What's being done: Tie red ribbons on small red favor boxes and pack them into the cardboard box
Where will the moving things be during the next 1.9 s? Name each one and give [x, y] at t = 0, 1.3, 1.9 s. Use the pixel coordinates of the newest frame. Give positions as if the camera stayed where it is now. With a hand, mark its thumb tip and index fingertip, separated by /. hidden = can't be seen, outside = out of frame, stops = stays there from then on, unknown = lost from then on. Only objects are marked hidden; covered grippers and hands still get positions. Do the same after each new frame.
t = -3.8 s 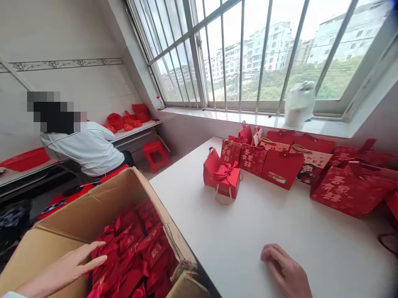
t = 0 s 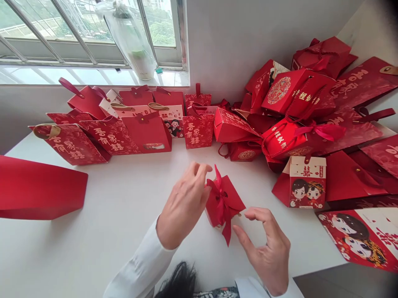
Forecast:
left hand: [204, 185]/[213, 179] [203, 215]/[209, 222] [203, 188]/[211, 192]
right hand: [240, 224]/[244, 218] [230, 200]/[229, 204] [231, 182]/[229, 184]

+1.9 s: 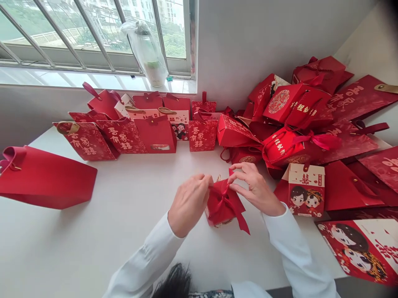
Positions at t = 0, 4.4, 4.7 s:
red favor box with bow and gold lettering: [284, 147] hidden [232, 181]
left hand: [205, 187]/[212, 191] [187, 189]/[192, 171] [185, 189]/[190, 166]

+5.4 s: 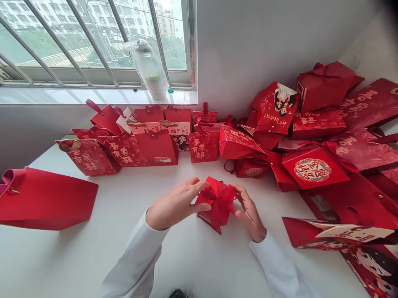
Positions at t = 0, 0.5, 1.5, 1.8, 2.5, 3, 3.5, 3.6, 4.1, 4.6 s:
red favor box with bow and gold lettering: [216, 204] [216, 212] [222, 215] [222, 213] [223, 212] [220, 210] [215, 213] [215, 214] [212, 215] [211, 217]
left hand: [210, 204]/[209, 191] [207, 196]/[202, 205] [223, 197]/[218, 204] [221, 195]/[215, 205] [218, 195]/[215, 206] [208, 214]/[208, 212] [219, 202]/[211, 204] [221, 207]/[214, 207] [219, 195]/[209, 201] [219, 197]/[209, 204]
right hand: [239, 209]/[231, 184] [229, 205]/[228, 194] [228, 191]/[231, 188] [231, 211]/[229, 204] [227, 224]/[218, 229] [220, 231]/[218, 217] [223, 225]/[216, 226] [222, 225]/[216, 226] [220, 227]/[215, 231] [227, 206]/[221, 202]

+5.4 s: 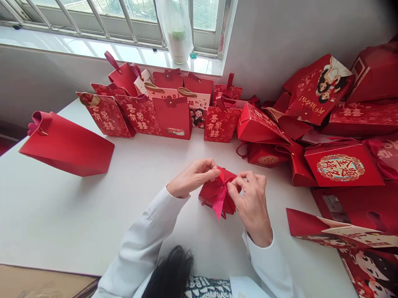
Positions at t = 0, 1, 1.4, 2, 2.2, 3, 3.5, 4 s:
left hand: [225, 171]/[214, 176] [222, 176]/[215, 178] [218, 177]/[219, 181] [218, 179]/[217, 179] [219, 186]/[217, 177] [205, 174]/[207, 178] [208, 175]/[210, 178] [209, 176]/[211, 181]
right hand: [232, 183]/[232, 196] [235, 186]/[238, 186] [235, 196]/[228, 194] [239, 200]/[227, 202] [238, 200]/[227, 201] [236, 203]/[224, 204] [230, 193]/[229, 190] [220, 174]/[216, 180]

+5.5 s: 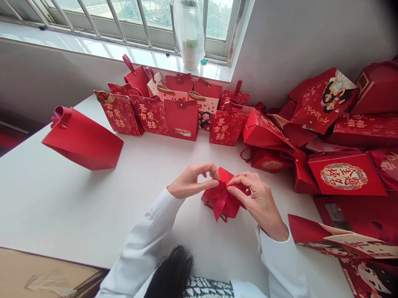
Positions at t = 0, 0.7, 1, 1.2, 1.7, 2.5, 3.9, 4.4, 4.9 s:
left hand: [219, 182]/[216, 184] [216, 177]/[221, 179] [213, 177]/[218, 178] [215, 180]/[217, 185] [213, 179]/[213, 184] [211, 176]/[210, 180] [211, 178]/[213, 180] stops
right hand: [230, 186]/[227, 188] [230, 188]/[229, 191] [231, 188]/[229, 193] [231, 188]/[229, 193] [230, 189]/[228, 194] [230, 190]/[229, 196] [245, 213]/[229, 214] [239, 187]/[238, 194] [239, 188]/[240, 181]

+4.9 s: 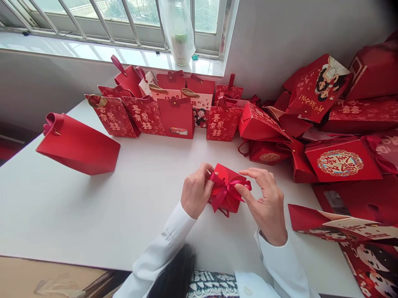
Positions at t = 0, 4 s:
left hand: [210, 177]/[213, 178] [252, 170]/[245, 166]
right hand: [237, 182]/[237, 176] [251, 166]/[272, 162]

